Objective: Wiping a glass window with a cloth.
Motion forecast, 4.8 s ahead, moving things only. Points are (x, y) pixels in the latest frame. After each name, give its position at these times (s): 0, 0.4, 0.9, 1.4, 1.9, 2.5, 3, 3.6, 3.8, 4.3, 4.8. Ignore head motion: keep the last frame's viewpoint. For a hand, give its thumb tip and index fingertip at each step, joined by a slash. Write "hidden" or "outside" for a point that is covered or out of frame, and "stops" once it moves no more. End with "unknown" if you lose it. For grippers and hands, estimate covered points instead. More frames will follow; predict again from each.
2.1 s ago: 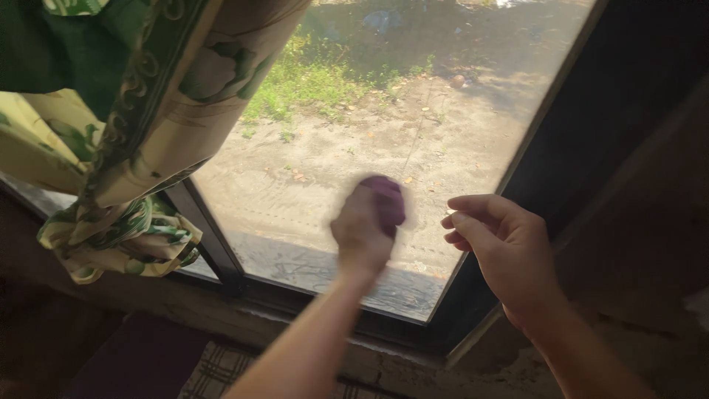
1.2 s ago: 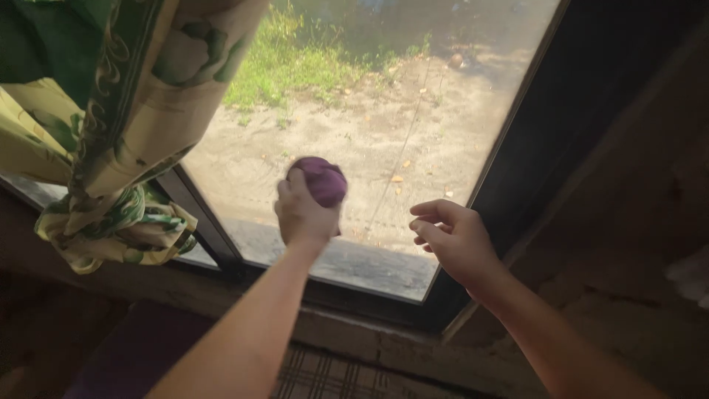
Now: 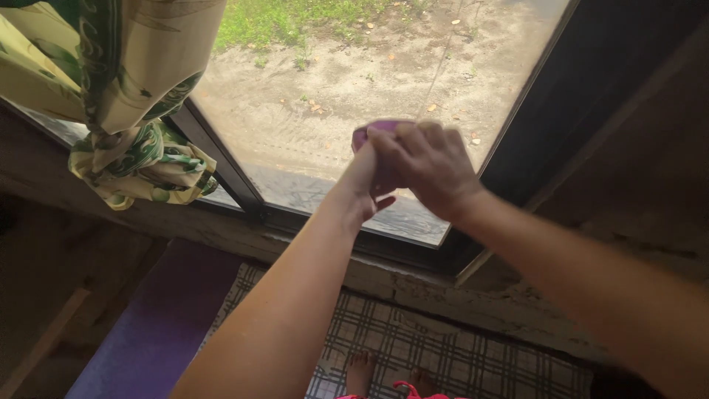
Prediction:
purple cloth: (382, 147) (395, 158) (391, 168) (368, 151) (283, 86) (208, 99) (65, 246) outside outside outside outside
left hand: (387, 123)/(402, 152) (334, 139)/(363, 170) (321, 172)/(338, 186) (291, 185)/(306, 194) (220, 219)/(237, 225) (81, 259)/(104, 259) outside outside outside outside outside
right hand: (392, 162)/(373, 131) (400, 172)/(375, 162) (400, 184)/(373, 174) (379, 165)/(351, 151) (312, 109)/(261, 88) (202, 102)/(188, 92) (86, 255)/(38, 213) outside outside outside outside

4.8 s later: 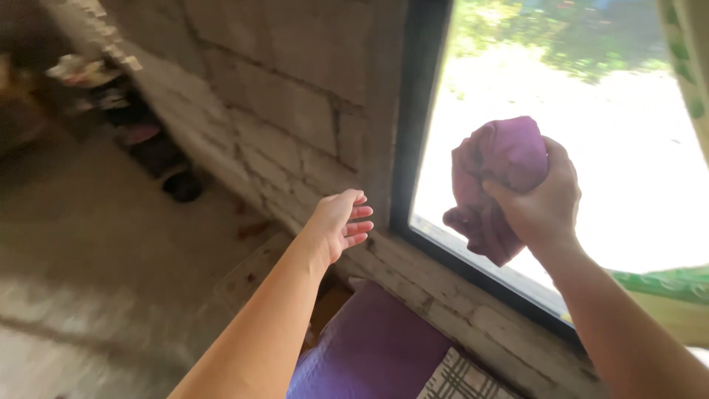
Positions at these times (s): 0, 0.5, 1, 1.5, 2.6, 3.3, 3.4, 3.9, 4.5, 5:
purple cloth: (496, 184) (542, 130) (509, 170) (459, 149) (437, 145) (455, 147) (454, 107) (457, 103) (470, 98) (483, 97)
left hand: (358, 194)/(365, 201) (403, 177)/(408, 183) (427, 169)/(429, 176) (410, 154)/(413, 162) (394, 150)/(398, 155) (396, 150)/(400, 159) (398, 153)/(401, 160) (400, 147)/(405, 156) (427, 159)/(432, 167) (440, 165)/(445, 172)
right hand: (487, 184)/(532, 141) (541, 154)/(566, 99) (505, 179)/(485, 162) (467, 166)/(445, 139) (439, 167)/(426, 134) (458, 169)/(451, 130) (450, 131)/(454, 86) (457, 126)/(460, 79) (466, 128)/(462, 81) (480, 129)/(479, 78)

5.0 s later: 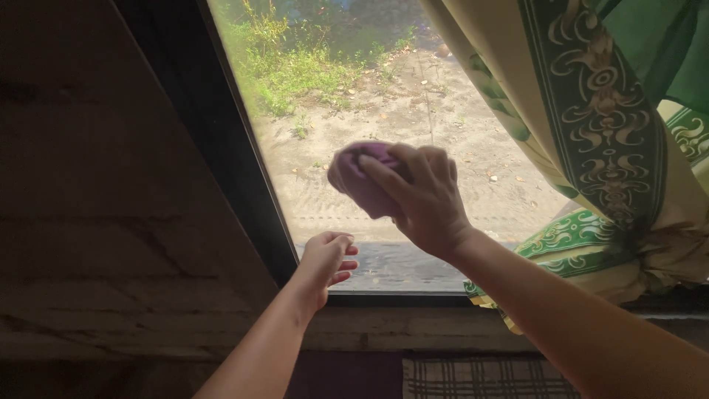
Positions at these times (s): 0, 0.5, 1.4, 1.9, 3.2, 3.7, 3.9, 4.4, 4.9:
purple cloth: (367, 177) (378, 195) (426, 206) (435, 207) (428, 202) (411, 181) (431, 211) (414, 205) (412, 206)
left hand: (348, 239)/(353, 239) (416, 209)/(402, 204) (435, 227)/(451, 196) (449, 238)/(467, 197) (453, 216)/(471, 196) (433, 199)/(434, 173) (439, 236)/(456, 198) (424, 227)/(444, 197) (428, 231)/(440, 199)
right hand: (376, 202)/(360, 168) (385, 222)/(384, 171) (534, 270)/(540, 224) (587, 280)/(599, 239) (599, 306)/(610, 268) (682, 338)/(684, 297) (692, 344)/(692, 304) (650, 296)/(648, 263) (613, 277)/(609, 249)

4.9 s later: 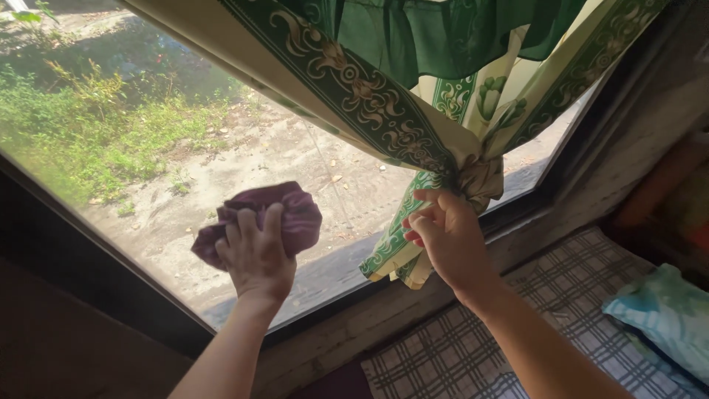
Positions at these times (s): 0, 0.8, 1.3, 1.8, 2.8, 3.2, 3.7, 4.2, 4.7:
purple cloth: (261, 224) (260, 189) (273, 185) (286, 174) (287, 178) (281, 192) (282, 197) (289, 192) (283, 187)
left hand: (288, 239)/(281, 208) (288, 203)/(274, 174) (297, 194)/(284, 171) (309, 185)/(293, 162) (311, 189)/(297, 167) (305, 199)/(296, 182) (307, 204)/(300, 187) (312, 201)/(306, 172) (304, 197)/(298, 180)
right hand: (418, 217)/(414, 196) (427, 196)/(421, 180) (427, 196)/(417, 187) (432, 193)/(422, 187) (437, 193)/(426, 190) (436, 195)/(426, 192) (437, 194)/(425, 191) (424, 205)/(414, 201) (424, 210)/(412, 206)

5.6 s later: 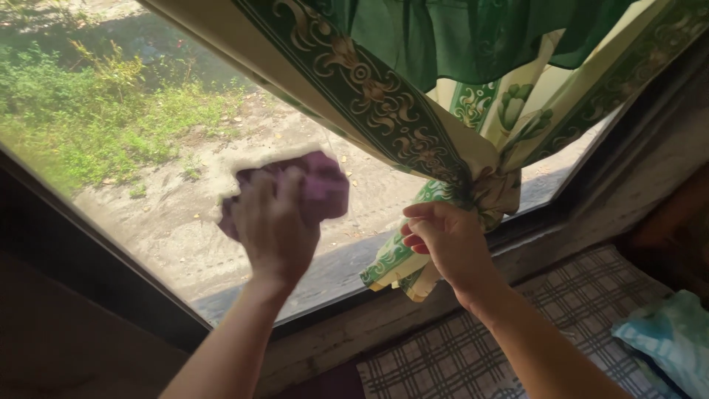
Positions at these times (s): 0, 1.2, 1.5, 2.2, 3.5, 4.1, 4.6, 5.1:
purple cloth: (288, 194) (227, 192) (237, 220) (219, 193) (274, 234) (285, 234) stops
left hand: (314, 201)/(305, 178) (258, 200)/(235, 185) (261, 225)/(242, 205) (244, 202)/(217, 187) (294, 238)/(290, 222) (302, 239)/(300, 217) (305, 233)/(301, 209) (306, 233)/(302, 207)
right hand: (414, 221)/(404, 216) (381, 218)/(369, 215) (362, 221)/(352, 217) (346, 221)/(337, 215) (356, 269)/(361, 252) (367, 244)/(366, 234) (373, 240)/(371, 231) (377, 232)/(373, 224)

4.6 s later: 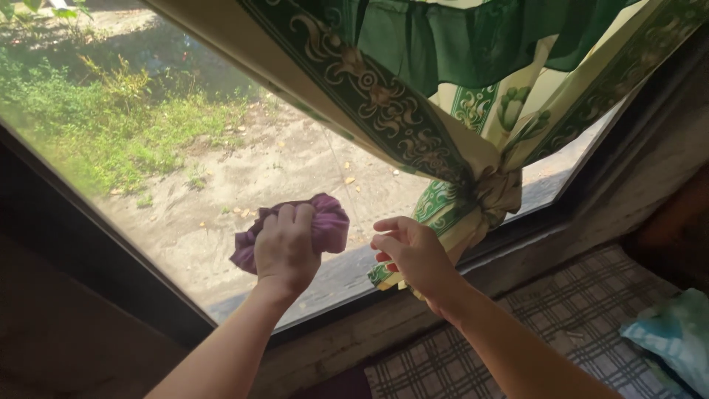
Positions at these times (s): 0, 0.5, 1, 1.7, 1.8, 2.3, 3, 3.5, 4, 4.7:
purple cloth: (295, 229) (292, 230) (293, 218) (286, 208) (287, 230) (283, 238) (272, 201) (272, 203) (263, 222) (241, 225)
left hand: (312, 232)/(308, 210) (314, 232)/(310, 208) (312, 222)/(311, 200) (308, 214)/(299, 193) (307, 234)/(301, 210) (302, 242)/(294, 219) (293, 207)/(283, 192) (294, 207)/(285, 192) (288, 222)/(275, 210) (265, 219)/(254, 210)
right hand: (377, 237)/(374, 230) (380, 228)/(376, 222) (380, 234)/(372, 231) (377, 231)/(369, 228) (374, 230)/(365, 228) (363, 230)/(355, 228) (360, 225)/(353, 226) (357, 220)/(349, 221) (353, 220)/(345, 221) (345, 218)/(336, 220)

